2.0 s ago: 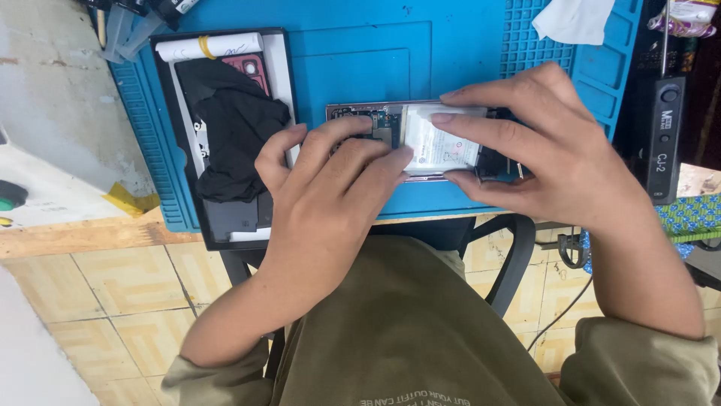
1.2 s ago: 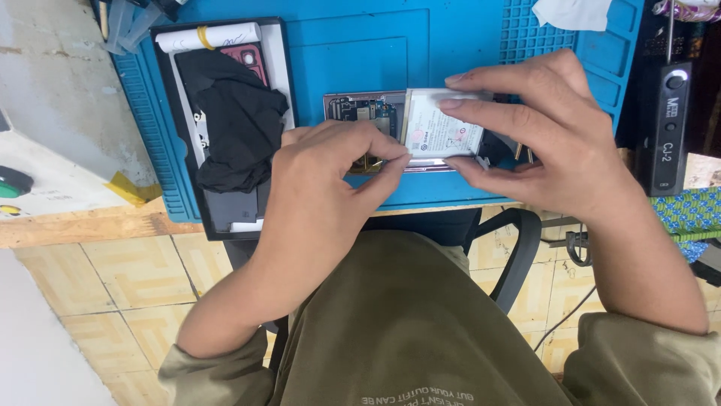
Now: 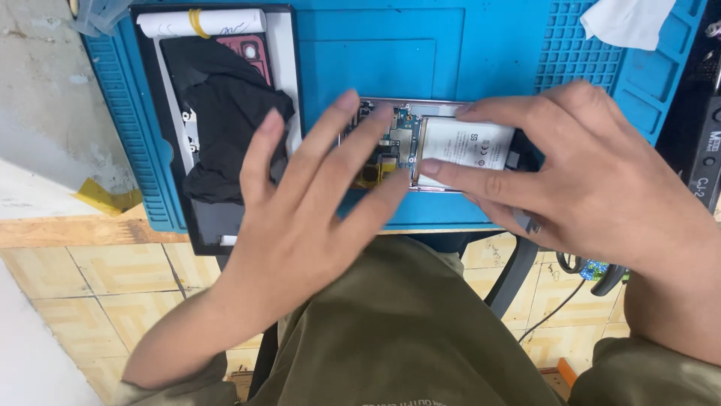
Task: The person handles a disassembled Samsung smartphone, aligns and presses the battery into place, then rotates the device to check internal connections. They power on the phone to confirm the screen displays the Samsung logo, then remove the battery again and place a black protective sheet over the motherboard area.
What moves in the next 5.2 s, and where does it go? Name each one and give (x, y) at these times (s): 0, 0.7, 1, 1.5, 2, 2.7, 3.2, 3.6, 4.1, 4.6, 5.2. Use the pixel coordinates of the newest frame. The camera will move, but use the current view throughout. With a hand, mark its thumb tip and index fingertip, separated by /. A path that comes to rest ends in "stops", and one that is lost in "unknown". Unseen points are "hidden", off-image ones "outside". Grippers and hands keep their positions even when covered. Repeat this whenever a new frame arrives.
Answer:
left hand: (402, 167)/(402, 171) (403, 198)/(412, 164) (405, 192)/(408, 167) (403, 196)/(410, 175) (404, 173)/(408, 151) (402, 210)/(410, 168) (402, 229)/(410, 162) (406, 225)/(421, 166) (407, 233)/(412, 182) (412, 237)/(423, 177) (404, 226)/(416, 164)
right hand: (472, 173)/(426, 165) (437, 184)/(440, 140) (436, 182)/(445, 136) (424, 184)/(455, 121) (424, 187)/(458, 128) (432, 197)/(466, 126) (431, 186)/(464, 144) (462, 182)/(448, 161) (468, 181)/(453, 161) (464, 182)/(468, 150) (482, 179)/(451, 163)

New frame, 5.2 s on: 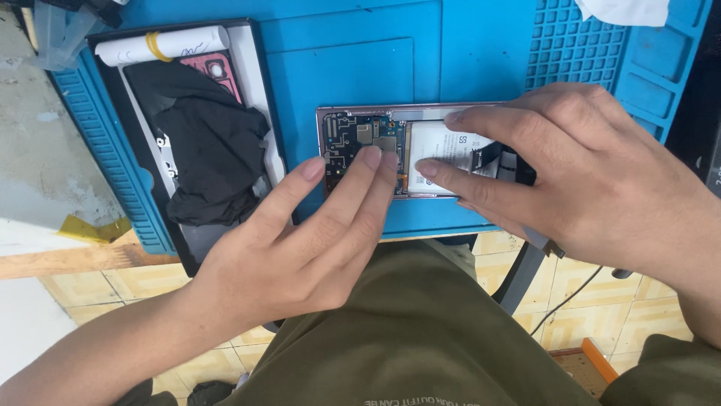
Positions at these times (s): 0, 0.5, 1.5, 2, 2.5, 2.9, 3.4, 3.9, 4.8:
opened pink smartphone: (427, 151) (427, 151) (427, 151) (427, 151) (431, 171) (432, 212) (449, 237) (436, 261) (429, 269)
white phone battery: (453, 158) (452, 158) (449, 161) (449, 161) (463, 210) (433, 256) (436, 281) (435, 307) (429, 316)
left hand: (377, 238)/(390, 167) (374, 230)/(387, 161) (384, 191)/(422, 149) (337, 267)/(334, 247) (425, 333)/(417, 268) (402, 293)/(394, 217) (391, 315)/(403, 246) (412, 341)/(395, 281) (408, 349)/(387, 291)
right hand: (469, 175)/(430, 162) (468, 186)/(439, 155) (488, 205)/(506, 127) (457, 207)/(454, 88) (441, 265)/(470, 116) (422, 353)/(501, 209) (465, 306)/(492, 235) (463, 356)/(470, 349) (405, 352)/(397, 335)

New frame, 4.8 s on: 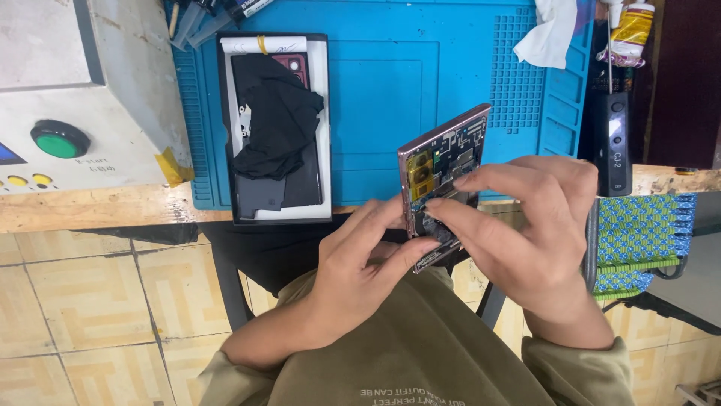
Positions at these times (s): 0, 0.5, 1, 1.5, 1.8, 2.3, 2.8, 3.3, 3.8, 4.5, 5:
opened pink smartphone: (443, 186) (434, 181) (457, 181) (454, 180) (434, 172) (457, 173) (455, 173) (447, 170) (453, 175) (458, 179) (459, 190)
white phone battery: (444, 219) (437, 212) (440, 209) (443, 206) (445, 204) hidden hidden hidden hidden hidden hidden
left hand: (430, 244)/(417, 194) (422, 238)/(409, 203) (429, 236)/(414, 221) (427, 233)/(414, 212) (426, 230)/(411, 196) (430, 221)/(419, 200) (430, 222)/(415, 201) (427, 222)/(411, 203) (435, 232)/(418, 204) (437, 244)/(424, 205) (434, 252)/(427, 210)
right hand: (438, 209)/(431, 203) (459, 206)/(471, 200) (440, 211)/(457, 203) (439, 208)/(453, 202) (495, 209)/(508, 206) (437, 206)/(451, 199) (437, 202)/(450, 195) (435, 198)/(448, 195) (459, 220)/(467, 211) (449, 219)/(449, 218) (450, 222)/(462, 220)

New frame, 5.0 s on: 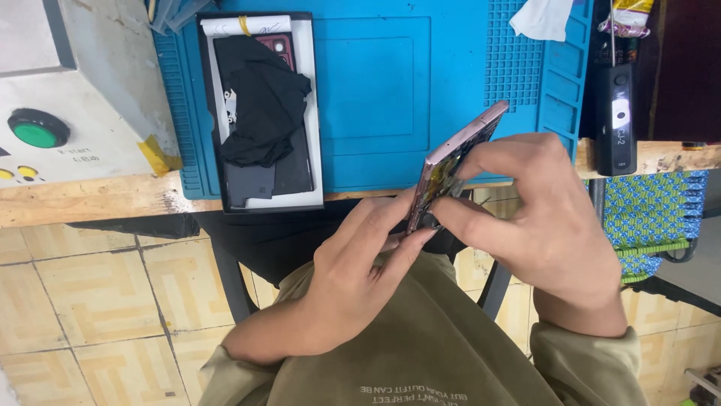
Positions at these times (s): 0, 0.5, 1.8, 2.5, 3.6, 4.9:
opened pink smartphone: (452, 171) (439, 184) (441, 200) (427, 192) (437, 191) (460, 199)
white phone battery: hidden (440, 218) (443, 233) (431, 228) (433, 224) hidden
left hand: (426, 237)/(417, 193) (421, 235)/(411, 184) (409, 234)/(402, 214) (397, 214)/(381, 210) (436, 251)/(405, 178) (443, 239)/(432, 204)
right hand: (443, 205)/(455, 203) (549, 173)/(493, 114) (420, 227)/(487, 183) (440, 223)/(468, 150) (462, 215)/(484, 151) (465, 217)/(479, 169)

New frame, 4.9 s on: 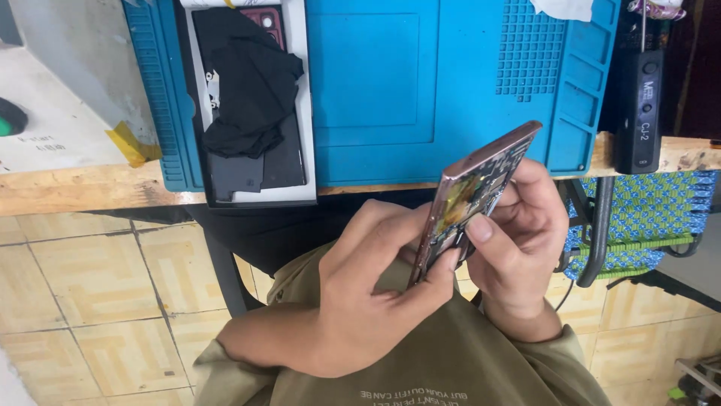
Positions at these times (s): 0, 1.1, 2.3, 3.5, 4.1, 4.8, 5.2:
opened pink smartphone: (470, 201) (471, 211) (430, 199) (416, 194) (417, 194) (417, 193) (409, 200)
left hand: (450, 246)/(440, 208) (447, 231)/(435, 210) (431, 224)/(408, 207) (419, 207)/(405, 188) (414, 204)/(406, 182) (423, 202)/(411, 173) (425, 205)/(410, 169)
right hand: (474, 220)/(492, 166) (470, 224)/(508, 147) (440, 222)/(476, 158) (445, 226)/(474, 152) (445, 215)/(472, 146) (435, 230)/(467, 146) (430, 231)/(460, 154)

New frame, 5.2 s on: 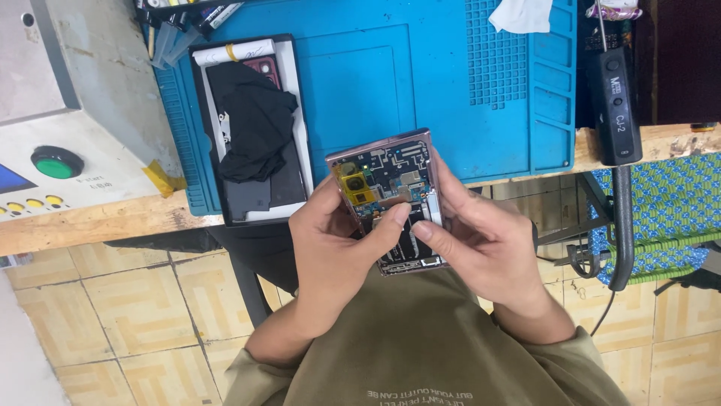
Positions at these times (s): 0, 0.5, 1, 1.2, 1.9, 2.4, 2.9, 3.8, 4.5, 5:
opened pink smartphone: (391, 203) (388, 206) (391, 210) (391, 212) (395, 213) (395, 218) (396, 219) (401, 214) (399, 220) (397, 221)
white phone battery: (401, 235) (402, 239) (404, 241) (403, 242) (406, 245) (408, 248) (410, 249) (414, 244) (413, 252) (412, 253)
left hand: (402, 206)/(387, 176) (406, 207)/(394, 190) (415, 216)/(399, 195) (413, 219)/(399, 197) (410, 222)/(397, 198) (413, 225)/(400, 195) (417, 228)/(400, 195) (421, 219)/(405, 200) (411, 228)/(407, 207) (415, 228)/(406, 220)
right hand: (415, 230)/(432, 160) (427, 228)/(433, 172) (426, 221)/(435, 179) (426, 221)/(438, 182) (429, 225)/(443, 180) (430, 229)/(442, 187) (437, 234)/(444, 188) (437, 226)/(448, 179) (435, 233)/(449, 189) (433, 235)/(443, 188)

